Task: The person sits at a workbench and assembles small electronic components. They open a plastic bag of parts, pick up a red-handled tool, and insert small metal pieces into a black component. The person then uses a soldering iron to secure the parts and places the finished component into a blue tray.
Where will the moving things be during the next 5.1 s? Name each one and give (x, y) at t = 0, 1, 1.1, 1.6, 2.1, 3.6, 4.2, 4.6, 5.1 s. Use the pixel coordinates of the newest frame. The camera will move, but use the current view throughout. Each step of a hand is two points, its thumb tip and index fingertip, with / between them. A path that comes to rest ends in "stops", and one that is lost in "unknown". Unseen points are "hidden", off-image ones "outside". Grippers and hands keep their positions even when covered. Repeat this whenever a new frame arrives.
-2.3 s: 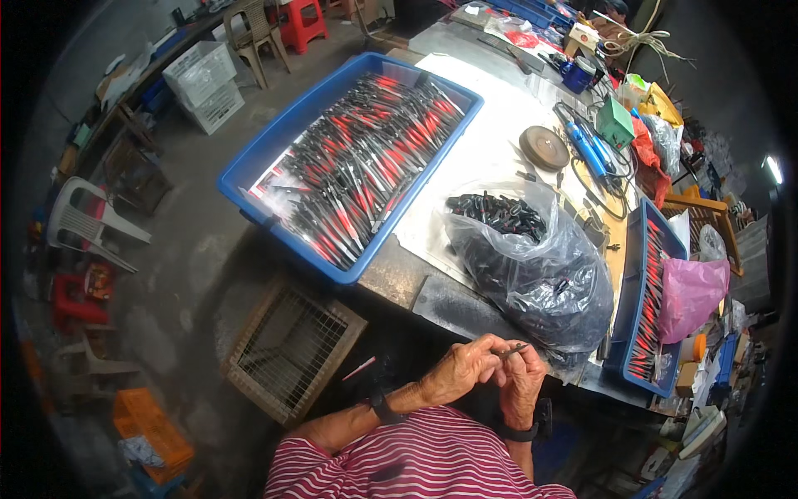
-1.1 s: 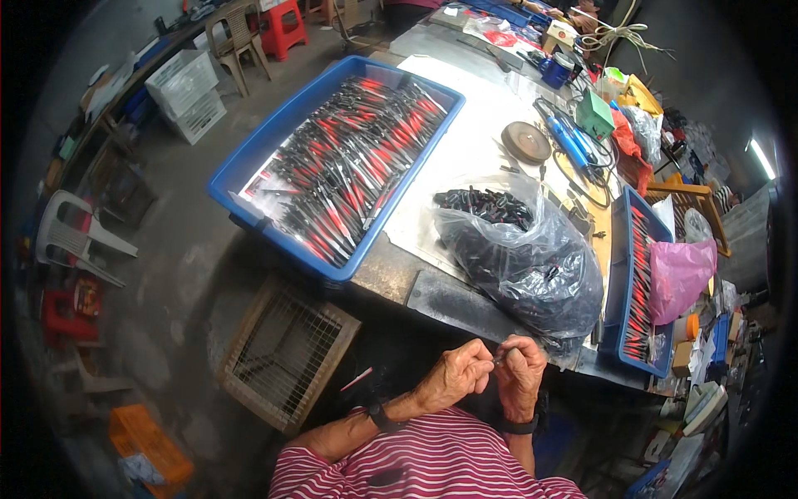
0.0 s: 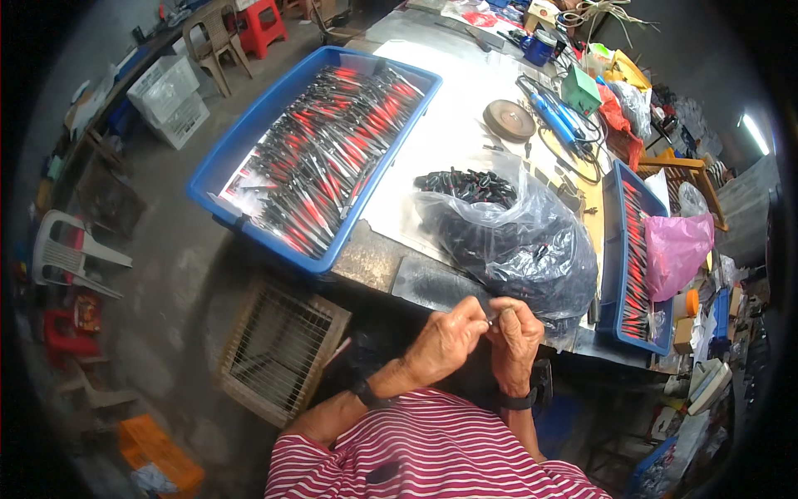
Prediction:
thin red and black pen-like piece: (489, 323) (339, 185) (339, 184) (343, 177) (339, 179) hidden hidden hidden hidden
left hand: (480, 319)/(476, 323) (372, 188)/(350, 181) (374, 188)/(350, 183) (378, 185)/(355, 174) (373, 180)/(354, 181) (306, 183)/(287, 161) (417, 191)/(408, 184) (406, 195)/(405, 180) (464, 171)/(473, 146)
right hand: (508, 310)/(492, 304) (486, 332)/(480, 334) (486, 332)/(480, 334) (488, 332)/(482, 333) (489, 332)/(483, 334) (521, 234)/(526, 197) (524, 264)/(521, 248) (540, 256)/(542, 244) (599, 235)/(602, 234)

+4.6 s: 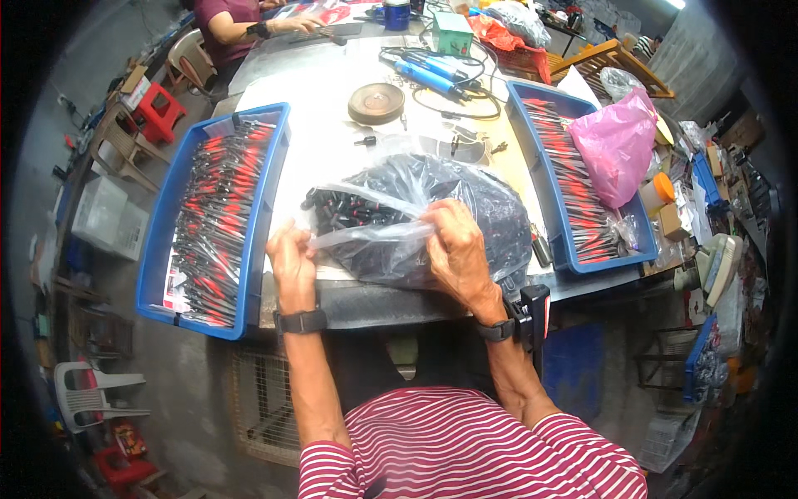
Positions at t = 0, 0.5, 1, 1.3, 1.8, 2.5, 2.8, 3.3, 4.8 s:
clear plastic bag of black parts: (418, 220) (425, 217) (479, 174) (435, 211) (428, 222) (420, 220) (416, 222) stops
left hand: (298, 231)/(295, 215) (310, 194)/(315, 163) (325, 126)/(333, 58) (301, 196)/(275, 133) (290, 248)/(292, 215) (331, 278)/(344, 227) (348, 291)/(367, 254) (353, 306)/(359, 296) (416, 266)/(421, 228)
right hand: (435, 233)/(428, 221) (490, 181)/(494, 177) (599, 116)/(612, 107) (480, 187)/(478, 166) (490, 140)/(482, 119) (501, 152)/(504, 151) (467, 134)/(470, 128) (459, 155)/(453, 149) (458, 120)/(456, 114)

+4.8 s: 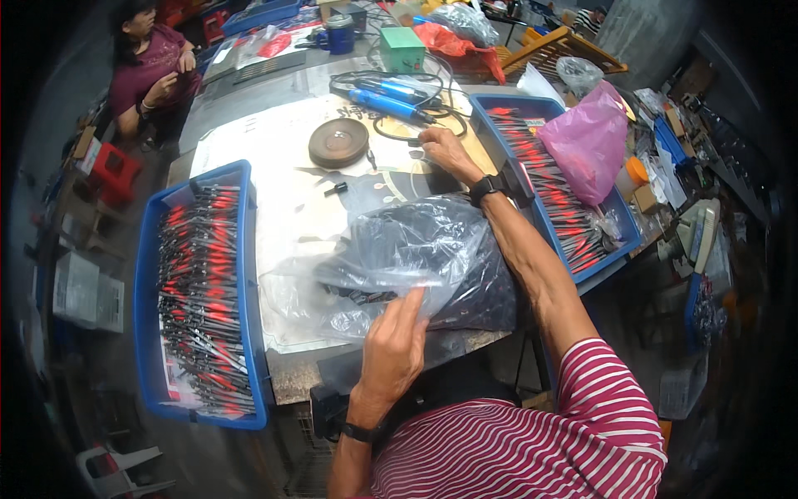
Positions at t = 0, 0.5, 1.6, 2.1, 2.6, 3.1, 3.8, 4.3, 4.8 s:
clear plastic bag of black parts: (405, 271) (392, 272) (386, 276) (379, 277) (383, 289) (400, 277) (389, 271) stops
round brown shallow dish: (338, 141) (338, 141) (338, 141) (338, 141) (338, 141) (338, 141) (342, 142) (359, 140) (362, 140)
small black plastic part: (338, 188) (338, 188) (338, 188) (338, 189) (285, 276) hidden hidden hidden hidden
small black plastic part: (372, 158) (372, 158) (357, 168) hidden hidden hidden hidden hidden hidden
left hand: (422, 320)/(421, 284) (410, 341)/(418, 315) (410, 343)/(417, 316) (410, 342)/(415, 312) (411, 317)/(406, 273) (417, 318)/(418, 273) (409, 323)/(417, 280) stops
right hand: (425, 146)/(422, 139) (414, 151)/(411, 142) (363, 179)/(358, 166) (354, 193)/(350, 183) (314, 279)/(304, 264) (351, 230)/(341, 223) (370, 147)/(365, 141) (382, 143)/(383, 142) (389, 140)/(387, 139)

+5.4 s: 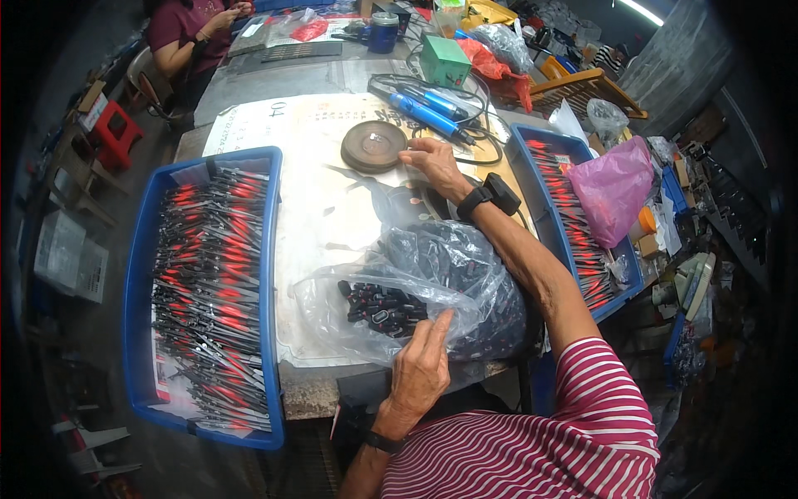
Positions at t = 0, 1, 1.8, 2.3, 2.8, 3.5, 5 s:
clear plastic bag of black parts: (418, 293) (419, 296) (423, 295) (421, 294) (422, 295) (424, 293) (443, 298)
round brown shallow dish: (375, 143) (379, 140) (396, 141) (395, 141) (398, 142) (408, 147) (408, 152)
left hand: (433, 346)/(448, 308) (435, 348)/(449, 315) (432, 348)/(447, 313) (430, 346)/(445, 313) (426, 346)/(444, 312) (426, 345)/(441, 314) (424, 360)/(409, 330)
right hand: (412, 157)/(407, 145) (396, 181)/(385, 175) (412, 163)/(410, 152) (417, 155)/(410, 144) (419, 152)/(416, 142) (427, 157)/(434, 162) (430, 165)/(437, 172)

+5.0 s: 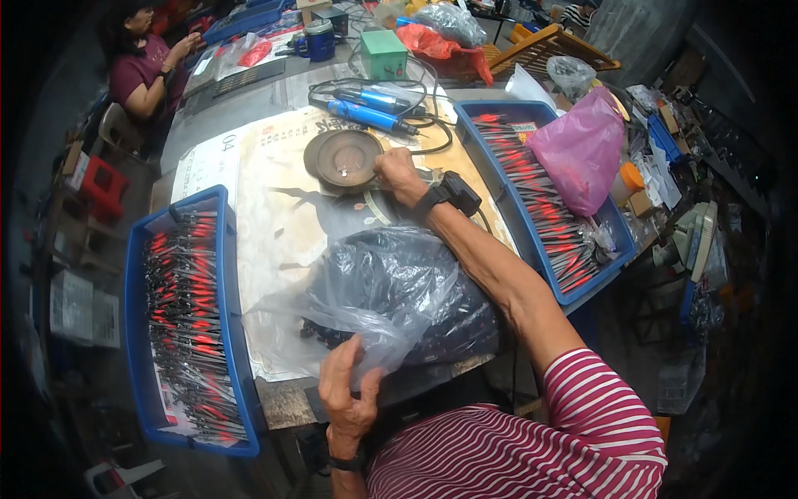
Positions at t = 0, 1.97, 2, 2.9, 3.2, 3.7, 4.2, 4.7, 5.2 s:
clear plastic bag of black parts: (387, 303) (400, 298) (399, 297) (395, 300) (393, 303) (409, 297) (413, 297) (414, 296) (415, 270)
round brown shallow dish: (348, 158) (499, 134) (498, 133) (504, 136) stops
left hand: (375, 367)/(355, 339) (306, 363)/(282, 343) (307, 365)/(283, 344) (315, 364)/(285, 341) (299, 351)/(251, 337) (290, 324)/(285, 313) (328, 325)/(310, 290) (365, 327)/(337, 279) (376, 305)/(348, 259)
right hand: (375, 165)/(382, 172) (520, 145)/(524, 147) (519, 148)/(523, 148) (525, 138)/(523, 134) (490, 204)/(475, 193) (494, 294)/(503, 263) (479, 265)/(486, 236) (459, 259)/(469, 219) (453, 217)/(441, 182)

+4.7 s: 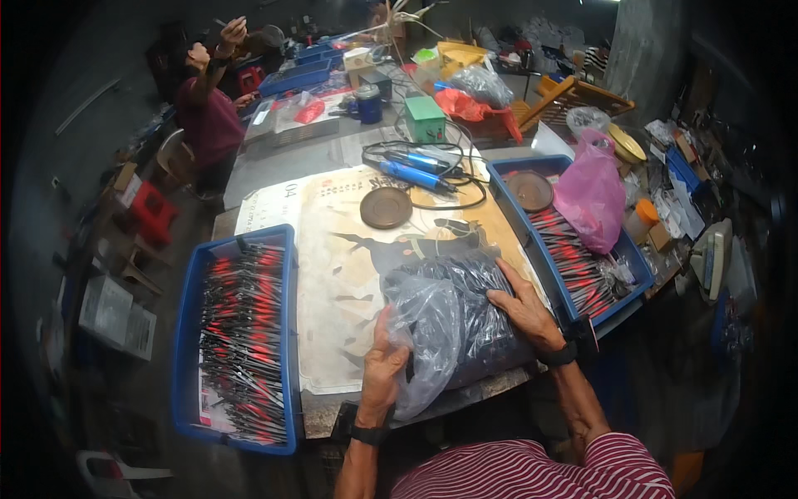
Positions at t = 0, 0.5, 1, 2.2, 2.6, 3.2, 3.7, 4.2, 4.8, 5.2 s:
clear plastic bag of black parts: (451, 324) (453, 301) (455, 261) (453, 264) (455, 253) (455, 258) (457, 254) (465, 250) (473, 250) (472, 257)
left hand: (408, 347)/(386, 308) (419, 326)/(398, 290) (447, 286)/(426, 256) (428, 282)/(396, 254) (454, 280)/(420, 247) (420, 298)/(411, 268) (420, 311)/(408, 284) (448, 311)/(444, 286) (462, 304)/(463, 281) (459, 334)/(440, 299)
right hand: (490, 293)/(499, 261) (484, 257)/(475, 230) (482, 210)/(468, 184) (493, 241)/(510, 220) (494, 212)/(496, 191) (495, 237)/(490, 214) (460, 301)/(449, 286) (470, 278)/(460, 259) (498, 351)/(481, 332) (488, 305)/(475, 285)

